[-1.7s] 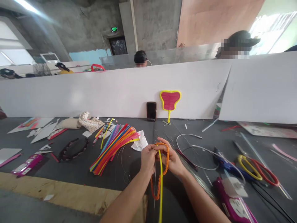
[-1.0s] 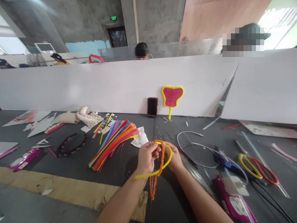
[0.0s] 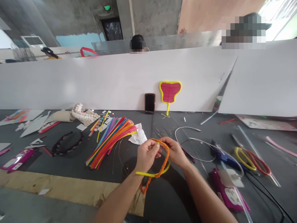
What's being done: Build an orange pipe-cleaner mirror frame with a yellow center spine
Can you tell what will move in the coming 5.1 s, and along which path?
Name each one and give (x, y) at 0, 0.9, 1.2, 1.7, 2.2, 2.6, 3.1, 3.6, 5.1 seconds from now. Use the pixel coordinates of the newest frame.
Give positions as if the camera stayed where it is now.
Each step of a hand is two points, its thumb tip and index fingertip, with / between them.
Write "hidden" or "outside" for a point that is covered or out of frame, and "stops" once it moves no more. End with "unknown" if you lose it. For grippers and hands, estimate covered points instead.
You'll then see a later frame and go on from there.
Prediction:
orange pipe-cleaner frame: (155, 163) (155, 160) (157, 161) (163, 159) (165, 160) (166, 157) (167, 159) (160, 165) (155, 164)
yellow pipe cleaner: (164, 170) (160, 169) (162, 168) (166, 162) (168, 160) (166, 162) (166, 176) (153, 182) (153, 180)
thin metal spine wire: hidden hidden hidden (156, 169) (162, 165) (161, 169) (166, 162) (159, 166) (155, 170)
left hand: (161, 144)/(160, 147) (159, 140)/(158, 143) (161, 142)/(160, 145) (160, 144)/(162, 148) (156, 143)/(159, 142) (163, 147)/(164, 151) (154, 149)/(153, 160) (157, 145)/(157, 143) (151, 144)/(144, 141)
right hand: (159, 144)/(158, 144) (160, 142)/(158, 143) (161, 142)/(159, 143) (163, 138)/(163, 141) (164, 139)/(161, 139) (167, 136)/(164, 137) (167, 137)/(165, 140) (157, 145)/(154, 145) (169, 136)/(168, 135)

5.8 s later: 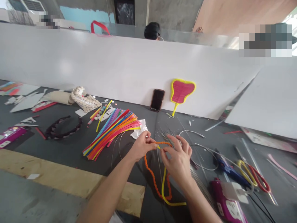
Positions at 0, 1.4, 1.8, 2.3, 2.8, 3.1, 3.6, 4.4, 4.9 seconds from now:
orange pipe-cleaner frame: (158, 167) (165, 162) (160, 164) (157, 162) (154, 162) (156, 162) (159, 166) (163, 169) (161, 168)
yellow pipe cleaner: (164, 181) (172, 174) (170, 174) (160, 174) (154, 174) (151, 174) (159, 177) (164, 180) (160, 179)
thin metal spine wire: (160, 167) (168, 164) (163, 167) (159, 164) (155, 164) (156, 167) (160, 168) (166, 171) (164, 171)
left hand: (159, 145)/(150, 138) (154, 135)/(157, 133) (162, 145)/(165, 144) (161, 144)/(162, 144) (159, 141)/(158, 144) (161, 141)/(160, 145) (163, 145)/(164, 147) stops
right hand: (164, 149)/(163, 152) (174, 138)/(170, 140) (169, 140)/(165, 141) (167, 141)/(164, 141) (167, 142)/(163, 141) (168, 142)/(164, 138) (169, 143)/(164, 142) stops

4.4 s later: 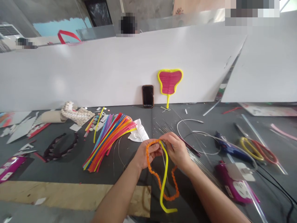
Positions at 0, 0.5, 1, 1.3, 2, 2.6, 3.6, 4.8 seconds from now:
orange pipe-cleaner frame: (162, 167) (161, 166) (160, 164) (161, 165) (158, 165) (158, 165) (153, 162) (153, 158)
yellow pipe cleaner: (165, 178) (161, 178) (160, 178) (178, 178) (178, 175) (177, 174) (173, 174) (171, 170)
thin metal spine wire: (166, 168) (164, 168) (162, 168) (163, 168) (160, 168) (159, 168) (153, 166) (153, 163)
left hand: (160, 144)/(161, 145) (159, 143)/(160, 144) (159, 141)/(160, 143) (159, 142)/(160, 143) (159, 142)/(160, 143) (160, 143)/(161, 143) (156, 141)/(157, 141) (157, 139)/(156, 139)
right hand: (165, 139)/(159, 141) (165, 140)/(158, 141) (160, 145)/(162, 146) (164, 142)/(164, 146) (163, 142)/(160, 143) (163, 143)/(158, 142) (161, 144)/(156, 143) (163, 142)/(159, 142)

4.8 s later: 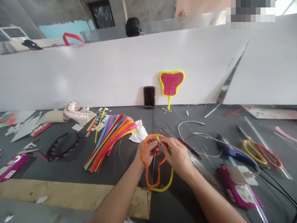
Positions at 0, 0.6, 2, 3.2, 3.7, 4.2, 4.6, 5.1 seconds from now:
orange pipe-cleaner frame: (154, 159) (153, 161) (152, 164) (158, 152) (154, 147) (158, 149) (159, 150) (160, 151)
yellow pipe cleaner: (172, 172) (168, 171) (165, 173) (167, 155) (166, 148) (169, 153) (170, 155) (172, 156)
thin metal spine wire: (154, 164) (154, 164) (153, 166) (157, 155) (155, 150) hidden hidden hidden
left hand: (158, 140)/(157, 140) (157, 140)/(157, 139) (152, 139)/(153, 142) (153, 129)/(157, 129) (145, 127)/(148, 126) (148, 129)/(151, 127) (150, 130)/(153, 129) (150, 130)/(153, 129)
right hand: (164, 143)/(160, 143) (164, 140)/(163, 133) (162, 141)/(158, 143) (168, 131)/(163, 132) (158, 128)/(157, 124) (156, 130)/(156, 133) stops

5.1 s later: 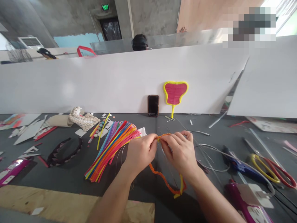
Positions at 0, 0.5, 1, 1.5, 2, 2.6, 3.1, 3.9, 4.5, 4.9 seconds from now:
orange pipe-cleaner frame: (166, 162) (167, 164) (167, 164) (167, 164) (167, 163) (166, 164) (163, 166) stops
thin metal spine wire: hidden (169, 162) (169, 163) (169, 163) (167, 161) (167, 161) (164, 162) stops
right hand: (163, 139)/(161, 141) (165, 139)/(161, 141) (165, 139)/(161, 141) (165, 139)/(161, 141) (165, 139)/(161, 140) stops

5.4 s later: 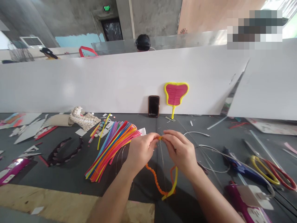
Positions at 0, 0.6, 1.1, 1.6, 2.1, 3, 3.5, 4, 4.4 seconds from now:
orange pipe-cleaner frame: (161, 162) (162, 159) (159, 159) (157, 158) (156, 158) (143, 140) (144, 141) (148, 143) (151, 142)
yellow pipe cleaner: (176, 170) (177, 168) (172, 166) (169, 167) (167, 169) (155, 149) (146, 147) (150, 150) (148, 150)
left hand: (157, 139)/(161, 138) (156, 136)/(159, 136) (153, 136)/(157, 136) (151, 136)/(154, 135) (151, 136)/(154, 134) (134, 128)/(135, 124) (138, 131)/(138, 127) (140, 131)/(141, 123) (140, 131)/(143, 126)
right hand: (167, 139)/(161, 139) (166, 139)/(161, 138) (163, 140)/(156, 139) (161, 143)/(155, 137) (159, 146)/(152, 140) (149, 154)/(143, 145) (148, 153)/(144, 147) (152, 150)/(148, 152) (152, 152)/(149, 154)

